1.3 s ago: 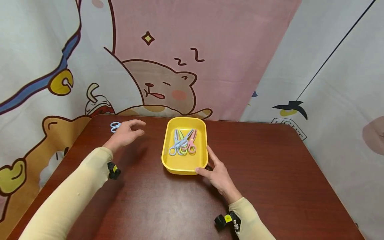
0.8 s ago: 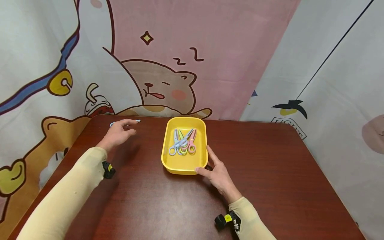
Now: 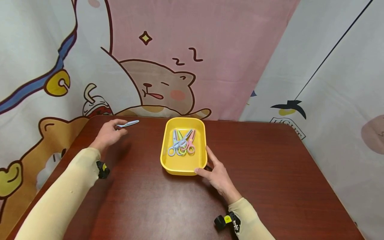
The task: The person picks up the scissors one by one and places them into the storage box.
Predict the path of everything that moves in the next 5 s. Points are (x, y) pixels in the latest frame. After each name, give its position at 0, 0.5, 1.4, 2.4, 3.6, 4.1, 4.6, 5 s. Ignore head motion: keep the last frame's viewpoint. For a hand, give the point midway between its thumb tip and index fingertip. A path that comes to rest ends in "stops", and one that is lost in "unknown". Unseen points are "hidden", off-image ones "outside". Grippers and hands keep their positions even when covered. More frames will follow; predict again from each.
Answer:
light blue scissors: (124, 125) (124, 125) (124, 125) (122, 125) (122, 127) (123, 129) (127, 133) (129, 135)
left hand: (130, 127) (128, 127) (120, 128) (120, 129) (121, 131) (123, 135) (128, 138) (128, 140)

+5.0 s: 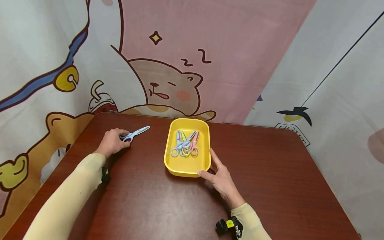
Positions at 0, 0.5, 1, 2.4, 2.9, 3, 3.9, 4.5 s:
light blue scissors: (134, 133) (136, 132) (140, 131) (150, 130) (153, 131) (155, 131) (160, 131) (164, 131)
left hand: (133, 139) (133, 138) (137, 138) (146, 139) (149, 140) (150, 140) (155, 139) (159, 138)

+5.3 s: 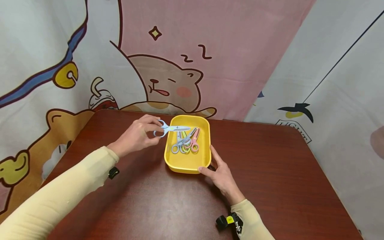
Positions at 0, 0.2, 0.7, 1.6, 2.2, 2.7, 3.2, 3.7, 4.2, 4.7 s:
light blue scissors: (170, 129) (172, 130) (176, 131) (186, 138) (187, 144) (189, 148) stops
left hand: (166, 135) (167, 136) (171, 137) (180, 143) (183, 148) (184, 151) (188, 152) stops

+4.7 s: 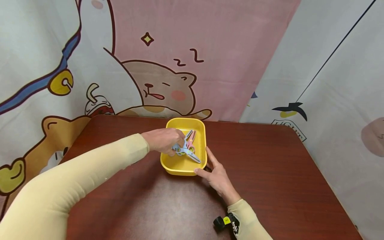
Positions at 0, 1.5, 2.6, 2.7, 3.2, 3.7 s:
left hand: (182, 153) (180, 154) (175, 150) (174, 150) (172, 147) (167, 145)

